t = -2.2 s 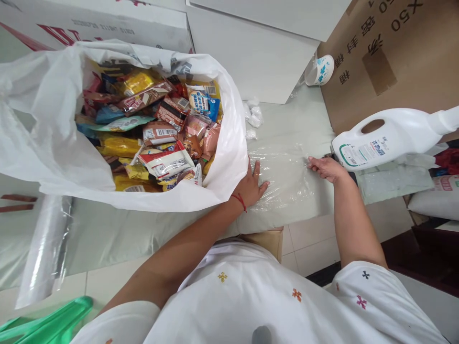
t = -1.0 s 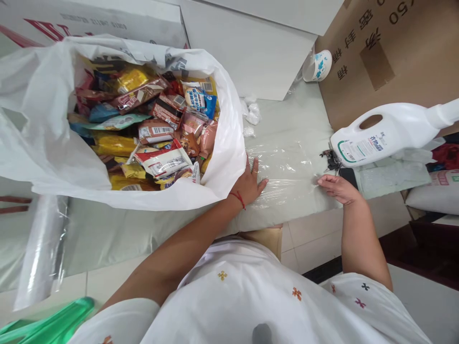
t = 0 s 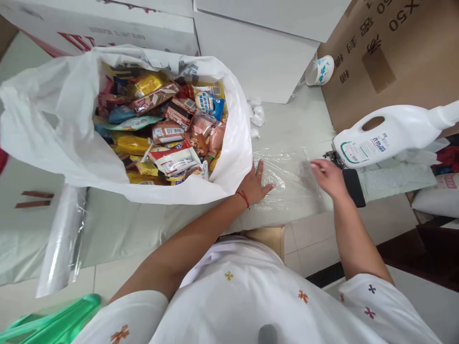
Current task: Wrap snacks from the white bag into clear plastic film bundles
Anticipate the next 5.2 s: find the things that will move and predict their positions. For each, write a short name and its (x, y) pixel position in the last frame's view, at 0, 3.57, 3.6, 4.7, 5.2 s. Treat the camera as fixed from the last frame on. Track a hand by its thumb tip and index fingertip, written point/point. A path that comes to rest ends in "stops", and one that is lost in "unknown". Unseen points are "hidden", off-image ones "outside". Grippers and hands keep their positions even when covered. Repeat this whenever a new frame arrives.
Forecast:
blue and yellow snack packets: hidden hidden hidden (169, 120) (281, 114)
red snack packet: hidden hidden hidden (189, 91) (305, 104)
right hand: (312, 169)/(310, 166) (179, 155)/(186, 150) (178, 158)/(184, 150) (149, 118)/(162, 103) (263, 101)/(271, 95)

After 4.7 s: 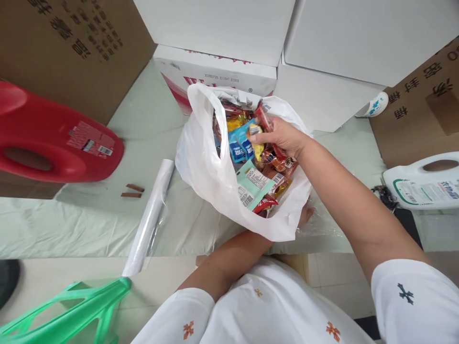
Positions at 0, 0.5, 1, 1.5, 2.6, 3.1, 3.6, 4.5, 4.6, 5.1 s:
clear plastic film sheet: (324, 216) (324, 216) (324, 216) (324, 216) (324, 216) (324, 216) (329, 210) (336, 200) stops
blue and yellow snack packets: (245, 142) (349, 149) (318, 199) (313, 200) (316, 200) (319, 201) (318, 201) (318, 201) (318, 201) (322, 203)
red snack packet: (263, 119) (383, 146) (331, 187) (331, 192) (344, 168) (256, 165) stops
right hand: (247, 145)/(250, 131) (349, 142)/(351, 135) (325, 196)/(332, 194) (325, 195)/(331, 197) (340, 168)/(334, 155) (308, 248)/(311, 235) (314, 244)/(307, 242) (356, 224)/(350, 226) (353, 223)/(349, 225) (352, 188)/(358, 184)

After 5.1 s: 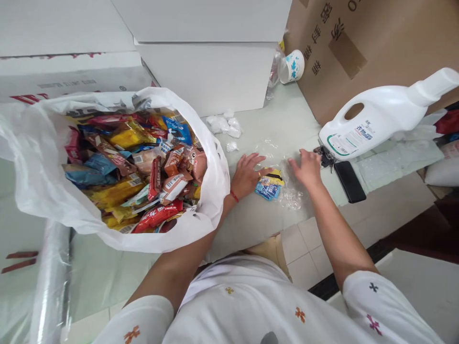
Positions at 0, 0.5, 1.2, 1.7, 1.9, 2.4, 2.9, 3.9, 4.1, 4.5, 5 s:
clear plastic film sheet: (280, 178) (280, 182) (270, 187) (278, 193) (279, 195) (279, 199) (273, 203) (270, 209) stops
blue and yellow snack packets: (270, 184) (270, 191) (267, 188) (273, 192) (273, 191) (272, 192) (265, 189) (266, 190) (265, 191) (267, 193) (270, 192)
left hand: (260, 173)/(269, 172) (258, 181)/(267, 187) (247, 169)/(251, 158) (272, 197)/(276, 186) (270, 197)/(277, 187) (269, 199)/(278, 190) (267, 188)/(261, 179) (264, 190)/(265, 192) (264, 190)/(264, 192) (266, 195)/(265, 193) (268, 199)/(268, 196)
right hand: (291, 160)/(298, 154) (281, 156)/(284, 159) (268, 201)/(262, 196) (287, 234)/(277, 224) (308, 208)/(304, 201) (260, 174)/(256, 158) (269, 181)/(267, 186) (295, 206)/(279, 194) (280, 234)/(281, 210) (274, 234)/(266, 228) (278, 227)/(272, 229)

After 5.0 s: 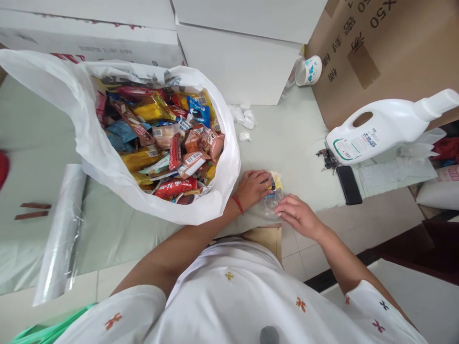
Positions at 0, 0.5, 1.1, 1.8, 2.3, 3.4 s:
clear plastic film sheet: (273, 196) (270, 183) (270, 181) (269, 183) (264, 195) hidden
blue and yellow snack packets: (273, 184) (270, 185) (270, 185) (269, 185) (264, 195) hidden
left hand: (273, 189)/(272, 187) (266, 186)/(271, 182) (268, 179)/(269, 177) (264, 176)/(264, 171) (263, 174)/(260, 184) (225, 219)/(232, 222)
right hand: (281, 212)/(275, 214) (270, 169)/(267, 169) (274, 173)/(277, 178) (270, 168)/(270, 173) (270, 179)/(272, 190) unknown

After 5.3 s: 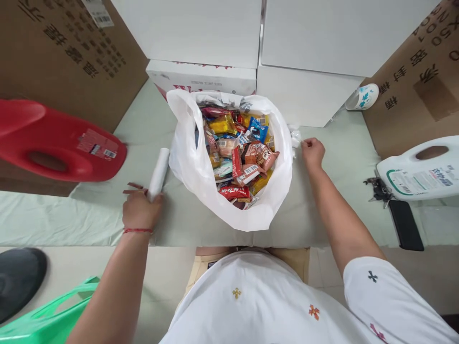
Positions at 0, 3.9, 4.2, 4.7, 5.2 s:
clear plastic film sheet: hidden (310, 215) (308, 228) (301, 223) (297, 224)
right hand: (303, 144)/(303, 145) (337, 196)/(336, 194) (325, 199)/(325, 200) (319, 204)/(314, 203) (312, 200)/(309, 200)

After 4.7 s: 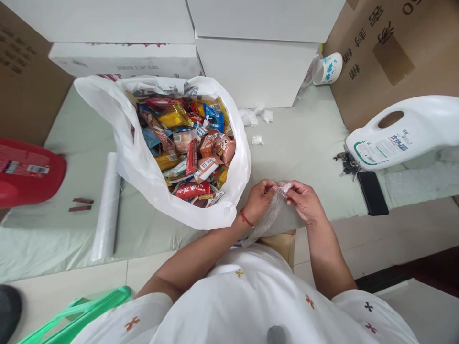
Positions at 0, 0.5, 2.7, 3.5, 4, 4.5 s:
clear plastic film sheet: (270, 211) (265, 213) (273, 194) (285, 182) (272, 193) (268, 190)
right hand: (284, 189)/(282, 188) (276, 187)/(276, 186) (281, 183)/(283, 187) (294, 180)/(294, 184) (276, 193)/(275, 191) (274, 188)/(275, 191)

